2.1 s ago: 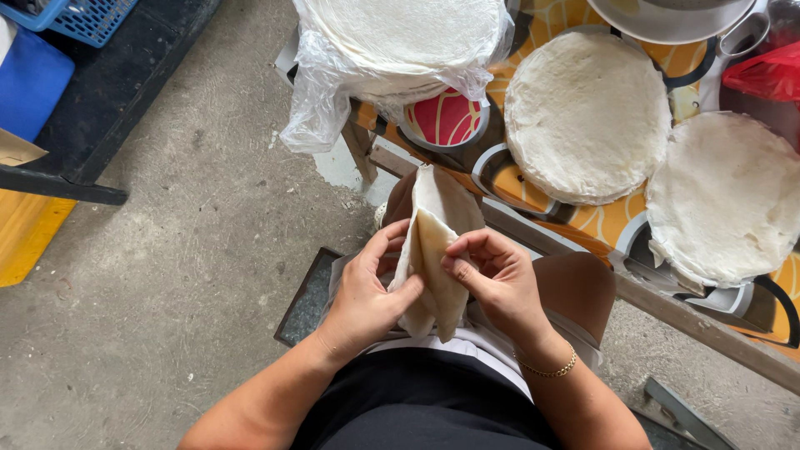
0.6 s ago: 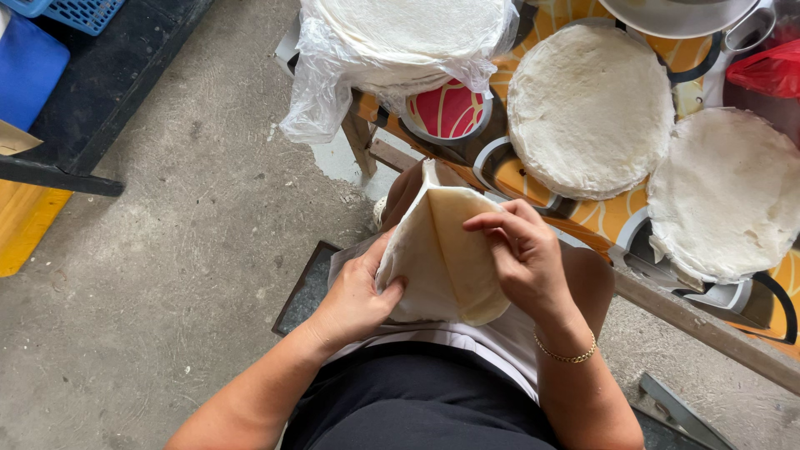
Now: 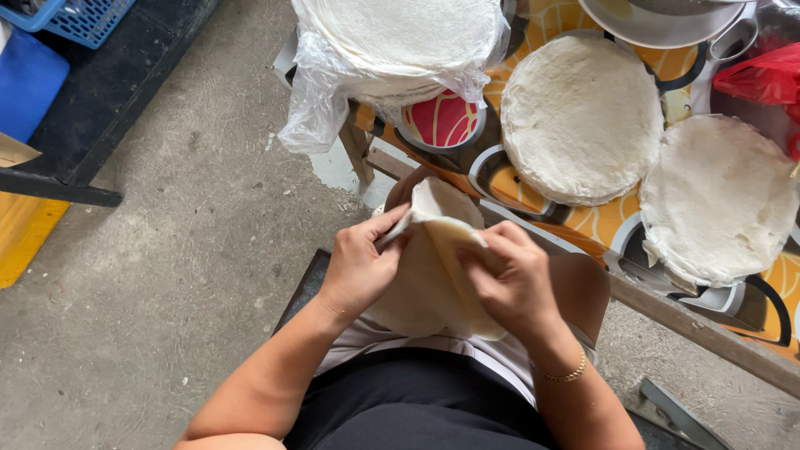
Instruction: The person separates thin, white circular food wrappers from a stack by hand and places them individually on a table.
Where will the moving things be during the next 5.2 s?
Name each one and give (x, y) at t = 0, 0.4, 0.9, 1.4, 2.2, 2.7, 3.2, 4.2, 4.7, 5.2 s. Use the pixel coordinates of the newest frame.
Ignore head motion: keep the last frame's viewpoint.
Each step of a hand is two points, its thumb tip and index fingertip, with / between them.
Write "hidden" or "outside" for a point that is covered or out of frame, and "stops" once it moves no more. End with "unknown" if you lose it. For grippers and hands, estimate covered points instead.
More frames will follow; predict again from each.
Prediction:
small stack of white wrappers: (412, 281) (410, 279) (417, 276) (409, 272) (407, 256) (400, 258) (403, 260) (400, 260) (402, 258) (399, 271)
thick batch of white wrappers: (460, 265) (437, 230) (435, 236) (444, 234) (647, 238) (698, 235) (410, 3) (414, 43) stops
left hand: (406, 234)/(410, 201) (392, 254)/(391, 233) (409, 268)/(411, 227) (407, 239)/(395, 215) (365, 241)/(365, 229) (374, 245)/(338, 192) (368, 233)/(348, 214) (366, 255)/(369, 207) (366, 204)/(376, 206) (399, 210)/(396, 211)
right hand: (466, 256)/(462, 233) (478, 264)/(469, 255) (430, 293)/(424, 242) (464, 256)/(458, 242) (714, 294)/(741, 271) (779, 319)/outside (465, 68)/(431, 42) (443, 240)/(455, 220) (440, 227)/(459, 201) (404, 299)/(388, 285)

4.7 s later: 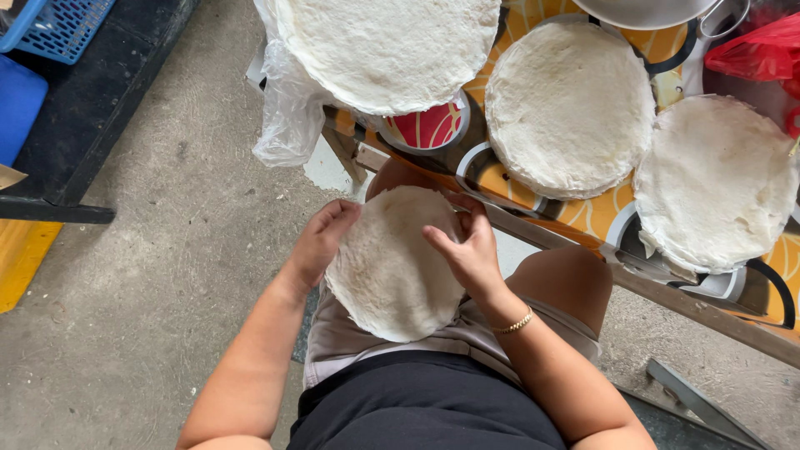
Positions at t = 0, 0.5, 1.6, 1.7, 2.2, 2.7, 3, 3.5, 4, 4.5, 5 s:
small stack of white wrappers: (396, 262) (395, 275) (410, 245) (410, 246) (409, 248) (411, 244) (409, 247) (409, 246) (407, 245) (387, 248) (395, 244)
thin white round wrapper: hidden (391, 262) (434, 266) (434, 266) (428, 268) (433, 268) (437, 266) (445, 264) (451, 261) (463, 266) (465, 254)
left hand: (355, 211)/(366, 211) (390, 214)/(387, 214) (421, 309)/(420, 295) (421, 307)/(419, 297) (386, 304)/(388, 296) (410, 323)/(408, 298) (385, 304)/(400, 299) (413, 307)/(394, 299) (408, 293)/(409, 277) (358, 273)/(354, 236) (385, 275)/(394, 245)
right hand: (431, 229)/(450, 201) (400, 306)/(383, 294) (456, 263)/(446, 253) (458, 263)/(447, 253) (446, 275)/(445, 260) (419, 296)/(420, 253) (450, 292)/(433, 266) (440, 288)/(452, 280) (468, 271)/(473, 257) (485, 285)/(492, 257) (468, 276)/(492, 254)

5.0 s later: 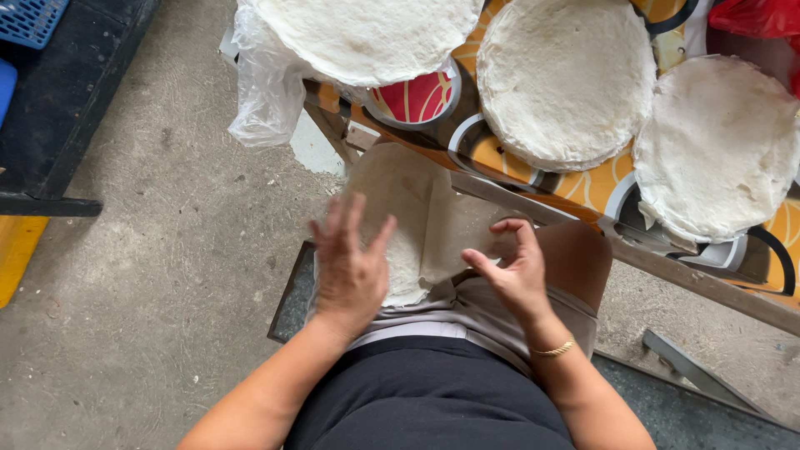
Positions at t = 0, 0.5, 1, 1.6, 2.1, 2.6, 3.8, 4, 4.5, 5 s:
small stack of white wrappers: (390, 222) (389, 220) (395, 221) (405, 226) (399, 228) (393, 235) (395, 233) (390, 229) (416, 222) (417, 224)
thin white round wrapper: (462, 231) (464, 231) (479, 235) (494, 248) (589, 265) (637, 198) (559, 82) (571, 74) stops
left hand: (381, 254)/(389, 223) (429, 287)/(428, 276) (440, 288)/(430, 279) (447, 307)/(472, 284) (427, 301)/(430, 261) (368, 233)/(348, 208) (347, 234)/(344, 232) (336, 240)/(347, 239) (372, 259)/(375, 234) (379, 256)/(381, 232)
right hand: (466, 253)/(490, 231) (465, 250)/(490, 229) (491, 252)/(511, 228) (503, 269)/(517, 246) (589, 272)/(617, 238) (667, 194)/(664, 173) (620, 44)/(628, 21) (570, 72)/(577, 65) (380, 282)/(393, 248) (408, 262)/(412, 254)

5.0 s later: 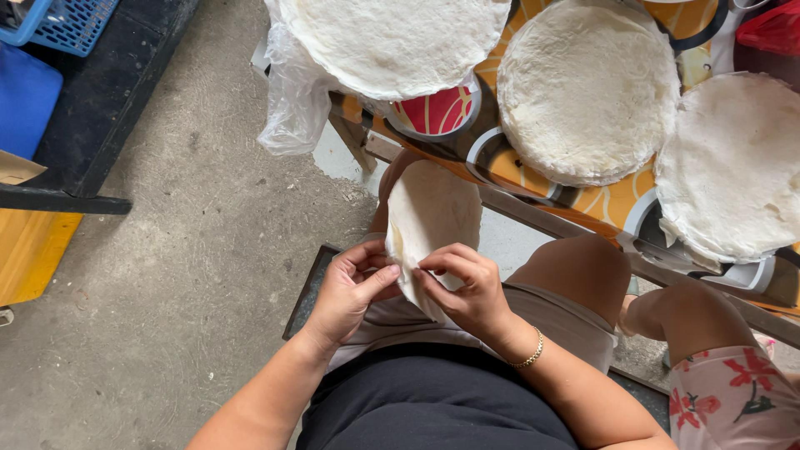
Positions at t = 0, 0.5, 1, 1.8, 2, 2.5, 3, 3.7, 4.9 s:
small stack of white wrappers: (431, 238) (429, 242) (439, 251) (448, 246) (450, 245) (442, 245) (440, 248) (428, 260) (420, 280)
thin white round wrapper: hidden hidden (448, 256) (449, 247) (451, 246) (453, 236) (449, 231) (430, 235) (425, 235)
left hand: (393, 268)/(395, 243) (408, 273)/(405, 244) (406, 276)/(404, 250) (419, 272)/(417, 240) (419, 273)/(419, 242) (412, 251)/(406, 222) (413, 242)/(409, 222) (409, 254)/(395, 233) (376, 251)/(382, 222)
right hand: (422, 275)/(425, 267) (417, 274)/(425, 268) (418, 278)/(439, 274) (425, 265)/(431, 254) (430, 264)/(435, 262) (441, 247)/(448, 249) (428, 250)/(432, 233) (428, 259)/(428, 251) (444, 246)/(441, 225)

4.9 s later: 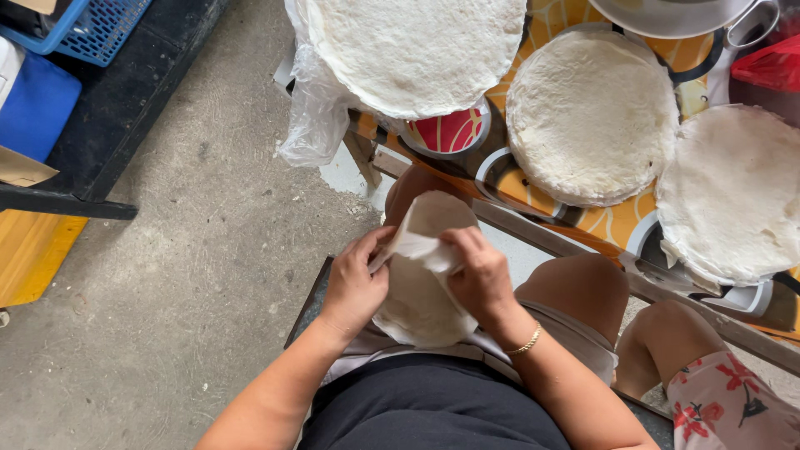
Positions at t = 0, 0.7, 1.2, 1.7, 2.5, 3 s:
small stack of white wrappers: (425, 285) (429, 276) (411, 260) (413, 261) stops
thin white round wrapper: (432, 240) (515, 248) (707, 263) (737, 181) (748, 187) (747, 205)
left hand: (383, 256)/(388, 227) (369, 240)/(369, 248) (367, 243)/(360, 248) (376, 240)/(368, 242) (380, 240)/(373, 238) (378, 240)/(378, 233)
right hand: (449, 253)/(446, 232) (571, 221)/(569, 226) (741, 227)/(747, 216) outside (711, 233)/(719, 225) (572, 144)/(584, 111)

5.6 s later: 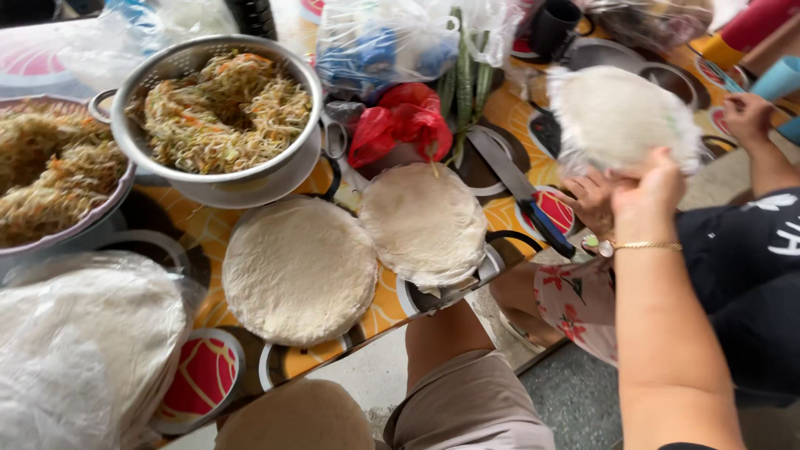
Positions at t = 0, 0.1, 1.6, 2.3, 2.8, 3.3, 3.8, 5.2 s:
small stack of white wrappers: (295, 425) (295, 425) outside (279, 435) (298, 435) (299, 447) (298, 440) outside
plastic-wrapped pack of wrappers: (622, 121) (641, 120) hidden hidden hidden hidden hidden hidden
right hand: (657, 143)/(648, 133) (671, 143)/(667, 135) outside outside/(274, 433) outside outside outside (42, 400)/outside

